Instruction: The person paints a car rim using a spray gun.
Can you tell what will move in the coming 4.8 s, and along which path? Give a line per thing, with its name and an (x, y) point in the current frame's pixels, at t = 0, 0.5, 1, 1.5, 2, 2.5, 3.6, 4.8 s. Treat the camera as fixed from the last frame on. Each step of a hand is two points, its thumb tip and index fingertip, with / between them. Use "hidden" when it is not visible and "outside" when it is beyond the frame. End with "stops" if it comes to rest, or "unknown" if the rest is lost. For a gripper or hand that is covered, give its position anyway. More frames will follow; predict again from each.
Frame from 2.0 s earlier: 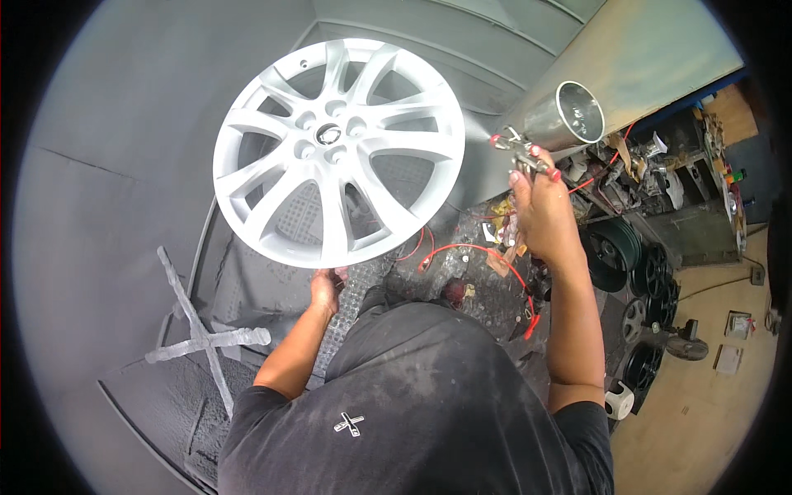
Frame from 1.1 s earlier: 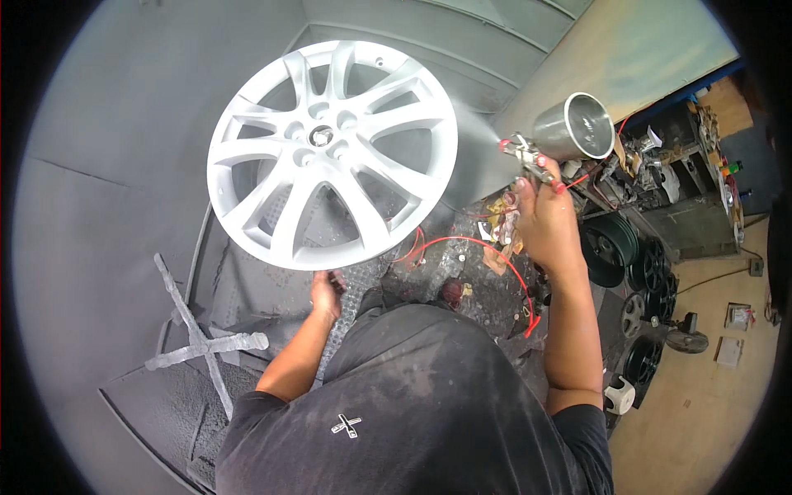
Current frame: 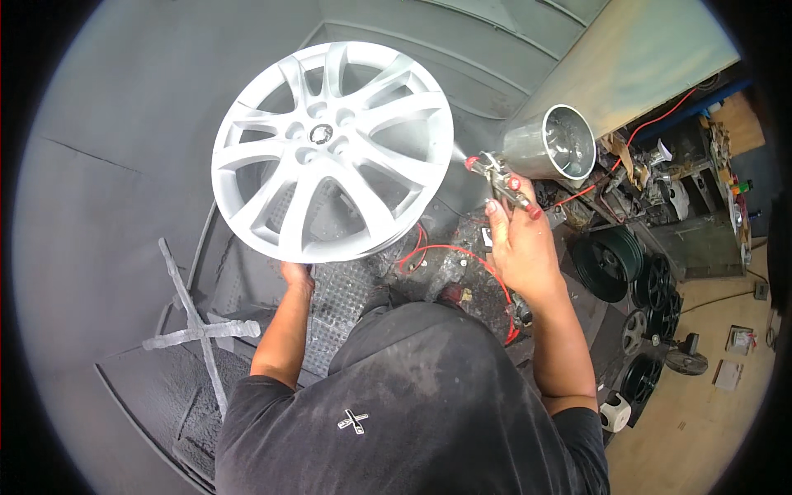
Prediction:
silver car wheel rim: (330, 148) (334, 172) (335, 177) (338, 174) (337, 176) (338, 167) stops
spray gun with metal cup: (515, 171) (605, 204) (561, 241) (503, 294) (483, 275) (496, 235) (491, 224) (490, 269)
left hand: (287, 243)/(295, 239) (349, 284)/(356, 282) (326, 288)/(332, 285) (321, 281)/(325, 280) (372, 284)/(376, 284) (317, 275)/(318, 270) (316, 273)/(322, 269) (331, 277)/(336, 274)
right hand: (492, 205)/(498, 177) (586, 235)/(594, 209) (548, 283)/(536, 264) (505, 337)/(494, 306) (484, 318)/(475, 294) (491, 283)/(484, 255) (491, 268)/(484, 238) (494, 311)/(482, 280)

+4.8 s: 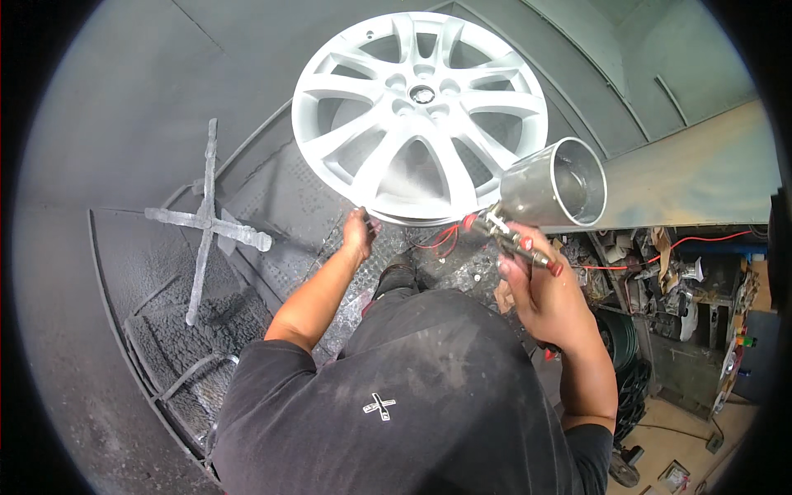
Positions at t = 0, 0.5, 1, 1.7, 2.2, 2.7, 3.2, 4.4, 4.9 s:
silver car wheel rim: (421, 114) (424, 115) (425, 115) (428, 115) (446, 100) (446, 100) (445, 89) (441, 90) (440, 83)
spray gun with metal cup: (520, 223) (551, 195) (518, 227) (604, 235) (595, 269) (623, 137) outside outside outside
left hand: (362, 208)/(367, 208) (398, 227)/(402, 225) (365, 208)/(369, 205) (404, 225)/(409, 223) (407, 287)/(405, 287) (381, 236)/(382, 238) (346, 144)/(351, 144) (372, 190)/(380, 191) (354, 159)/(362, 163)
right hand: (508, 263)/(510, 229) (531, 232)/(534, 206) (509, 269)/(508, 235) (578, 259)/(579, 237) (580, 282)/(583, 271) (615, 167)/(607, 143) (508, 16)/(508, 28) (496, 8)/(501, 7) (490, 13)/(493, 12)

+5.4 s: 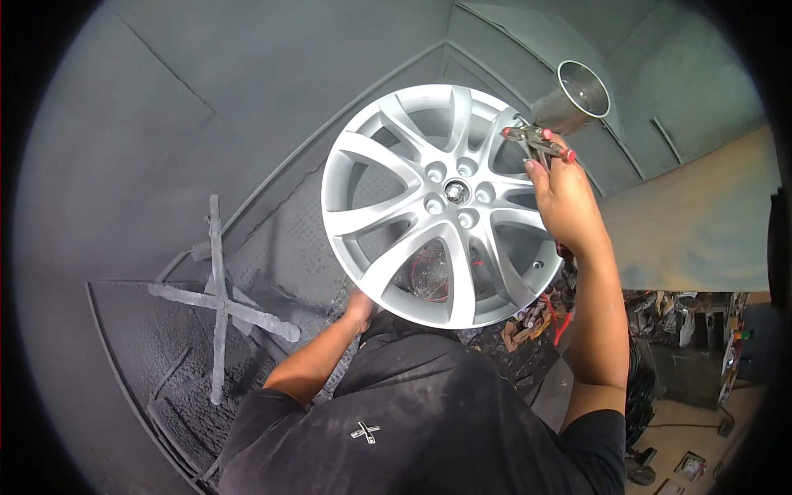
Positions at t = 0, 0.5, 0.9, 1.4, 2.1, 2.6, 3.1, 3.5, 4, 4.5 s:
silver car wheel rim: (448, 202) (447, 200) (446, 199) (446, 199) (444, 201) (445, 202) (449, 203) (447, 203) (444, 203) (420, 207)
spray gun with metal cup: (544, 131) (540, 113) (531, 117) (548, 115) (538, 112) (548, 117) (564, 127) (539, 114) (582, 139) (630, 237)
left hand: (377, 280)/(384, 281) (396, 301)/(400, 303) (356, 260)/(361, 256) (380, 289)/(388, 286) (357, 261)/(362, 258) (387, 293)/(393, 294) (392, 296)/(398, 296) (397, 294)/(403, 298) (415, 305)/(421, 306) (441, 378)/(436, 369)
right hand: (536, 161)/(541, 146) (530, 142)/(537, 131) (521, 152)/(525, 151) (537, 144)/(544, 128) (527, 143)/(533, 129) (537, 146)/(541, 130) (552, 155)/(558, 142) (523, 152)/(527, 169) (566, 166)/(574, 177) (617, 256)/(613, 251)

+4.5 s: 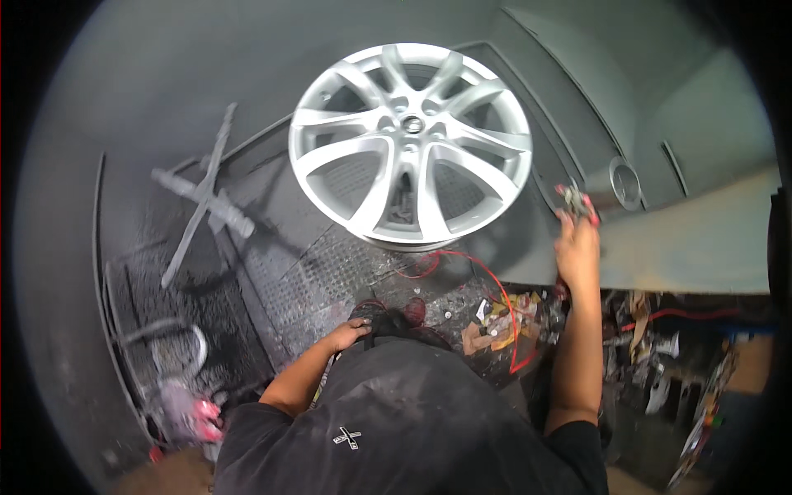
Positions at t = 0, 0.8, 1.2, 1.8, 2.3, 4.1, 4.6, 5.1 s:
spray gun with metal cup: (587, 199) (426, 315) (345, 392) (391, 451) (399, 470) (500, 418) (563, 348) (587, 200)
left hand: (368, 330)/(369, 322) (345, 462)/(342, 461) (400, 490)/(403, 488) outside outside (373, 455)/(368, 453) (336, 363)/(334, 365) (355, 327)/(349, 330)
right hand: (567, 215)/(566, 215) (415, 333)/(417, 317) (351, 404)/(349, 391) (397, 456)/(392, 449) (406, 473)/(404, 468) (486, 437)/(488, 426) (540, 368)/(541, 353) (566, 228)/(561, 208)

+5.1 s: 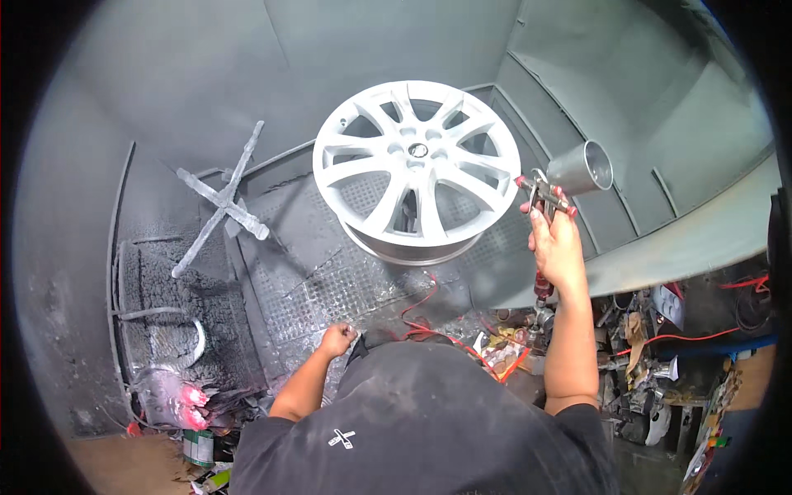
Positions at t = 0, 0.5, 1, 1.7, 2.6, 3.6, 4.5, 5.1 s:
spray gun with metal cup: (554, 188) (491, 86) (487, 75) (542, 99) (580, 252) (509, 291) (424, 126) (562, 156)
left hand: (356, 332)/(350, 335) (342, 263)/(342, 268) (329, 188)/(336, 194) (343, 172)/(354, 175) (338, 199)/(344, 205) (406, 301)/(401, 311) (382, 262)/(390, 252) (396, 258)/(404, 264)
right hand: (537, 211)/(534, 198) (480, 105)/(484, 118) (471, 90)/(483, 106) (526, 114)/(536, 128) (560, 273)/(564, 278) (489, 313)/(493, 300) (410, 157)/(419, 139) (539, 172)/(548, 163)

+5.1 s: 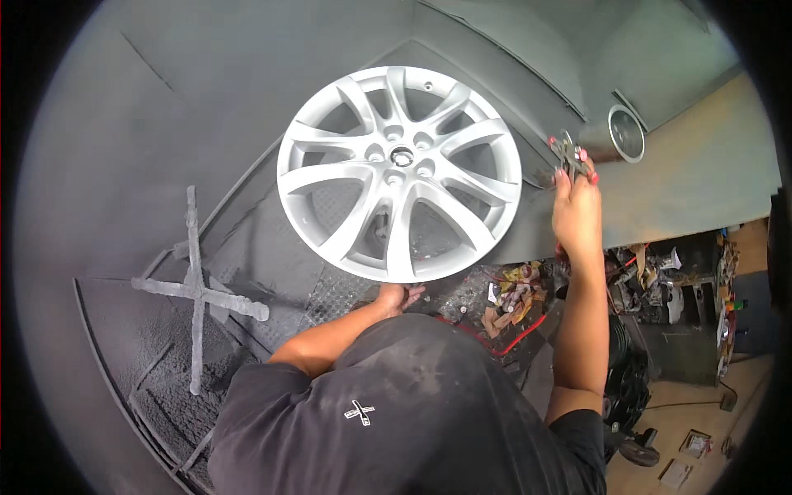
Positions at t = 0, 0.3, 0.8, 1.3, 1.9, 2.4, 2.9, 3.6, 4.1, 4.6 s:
silver car wheel rim: (400, 170) (398, 167) (392, 166) (396, 172) (390, 176) (389, 176) (388, 178) (383, 183) stops
spray gun with metal cup: (583, 151) (594, 224) (591, 206) (580, 167) (559, 138) (580, 146) (532, 139) (542, 158) (550, 159) (563, 163)
left hand: (405, 274)/(415, 275) (407, 290)/(411, 290) (385, 278)/(392, 276) (355, 274)/(362, 275) (357, 276)/(368, 278) (348, 267)/(353, 266) (357, 273)/(367, 274) (317, 242)/(325, 239) (356, 285)/(366, 285) (319, 260)/(325, 258)
right hand: (563, 174)/(566, 159) (577, 242)/(583, 232) (580, 232)/(572, 227) (572, 207)/(564, 196) (548, 164)/(553, 168) (572, 167)/(574, 161) (524, 167)/(521, 147) (539, 185)/(543, 182) (540, 183)/(546, 165) (553, 184)/(558, 168)

